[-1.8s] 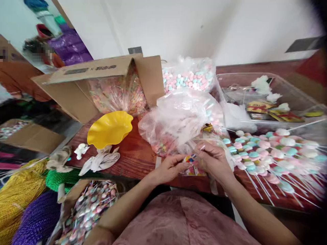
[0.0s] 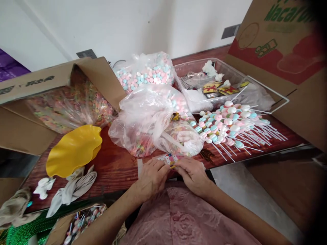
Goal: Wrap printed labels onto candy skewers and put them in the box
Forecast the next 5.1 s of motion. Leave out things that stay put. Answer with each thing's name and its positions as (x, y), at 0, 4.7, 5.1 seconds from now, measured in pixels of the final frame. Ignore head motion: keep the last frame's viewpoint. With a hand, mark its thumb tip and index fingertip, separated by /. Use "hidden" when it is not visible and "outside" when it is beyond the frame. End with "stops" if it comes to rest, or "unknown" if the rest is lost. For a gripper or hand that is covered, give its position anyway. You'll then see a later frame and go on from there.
wrapped pastel candy skewer: (170, 165) hidden (160, 154)

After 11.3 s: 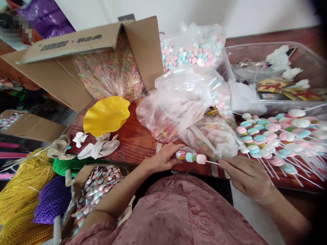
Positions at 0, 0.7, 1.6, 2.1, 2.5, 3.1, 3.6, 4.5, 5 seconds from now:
pastel candy skewer: (191, 157) (187, 160) (191, 164) (187, 160) (189, 158) (182, 146) (199, 162) (194, 153) (195, 170)
clear printed label sleeve: (180, 154) (180, 159) (187, 164) (187, 160) (189, 158) (182, 146) (199, 164) (193, 153) hidden
left hand: (183, 162)/(185, 152) (194, 177)/(193, 160) (196, 187)/(199, 166) (193, 183)/(201, 156) (200, 179)/(200, 165) (189, 140)/(187, 144) (200, 149)/(205, 152) (195, 164)/(194, 167) (198, 174)/(194, 179)

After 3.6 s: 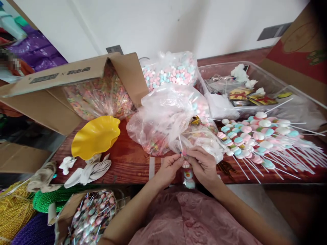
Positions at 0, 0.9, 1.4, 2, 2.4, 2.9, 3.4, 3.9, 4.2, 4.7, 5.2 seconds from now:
pastel candy skewer: (188, 171) (184, 163) (187, 180) (185, 171) (187, 168) (187, 167) (187, 172) (189, 171) (188, 170) stops
clear printed label sleeve: (188, 174) (184, 163) hidden hidden hidden hidden hidden hidden hidden hidden hidden
left hand: (186, 159)/(192, 161) (185, 173)/(185, 177) (190, 184)/(187, 189) (187, 171)/(186, 178) (190, 169)/(188, 178) (195, 168)/(192, 174) (192, 173)/(190, 181) (192, 172)/(190, 179) (193, 172)/(190, 179) (191, 170)/(189, 177) (192, 170)/(190, 176)
right hand: (188, 156)/(182, 155) (192, 171)/(191, 174) (193, 180)/(194, 184) (217, 164)/(217, 168) (235, 160)/(234, 163) (241, 162)/(239, 162) (234, 175)/(232, 177) (240, 170)/(236, 169) (235, 164)/(232, 164) (237, 162)/(233, 162) (224, 163)/(225, 166)

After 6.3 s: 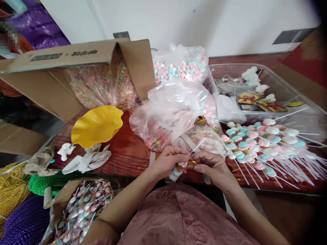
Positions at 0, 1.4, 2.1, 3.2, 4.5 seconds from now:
pastel candy skewer: (179, 169) (180, 155) (186, 159) (172, 184) (181, 186)
clear printed label sleeve: (178, 170) (180, 155) (186, 159) (171, 184) (180, 187)
gold twist tie: (192, 162) (196, 155) (184, 151) hidden (194, 182)
left hand: (193, 157)/(190, 159) (187, 155)/(187, 159) (189, 154)/(186, 161) (192, 199)/(191, 192) (192, 193)/(191, 196)
right hand: (195, 166)/(194, 163) (197, 163)/(196, 162) (191, 158)/(188, 150) unknown

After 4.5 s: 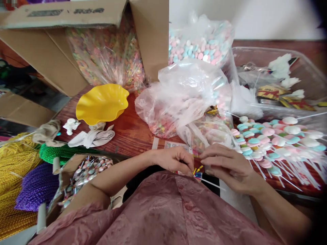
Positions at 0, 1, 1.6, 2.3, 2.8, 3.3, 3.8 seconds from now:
pastel candy skewer: (184, 172) (174, 174) (192, 103) (186, 117) (170, 159) hidden hidden
clear printed label sleeve: (183, 172) (173, 174) (192, 100) (186, 114) (170, 161) hidden hidden
gold twist tie: (198, 170) hidden (193, 129) (187, 141) (173, 142) hidden hidden
left hand: (194, 180)/(193, 182) (184, 189)/(185, 184) (194, 130)/(199, 134) (173, 109)/(180, 108) (179, 149)/(181, 144) (127, 166)/(130, 165) (185, 152)/(188, 153)
right hand: (207, 167)/(199, 165) (195, 181)/(193, 183) (197, 128)/(197, 136) (192, 140)/(189, 145) (178, 141)/(175, 144) (215, 158)/(212, 158) (251, 172)/(246, 169)

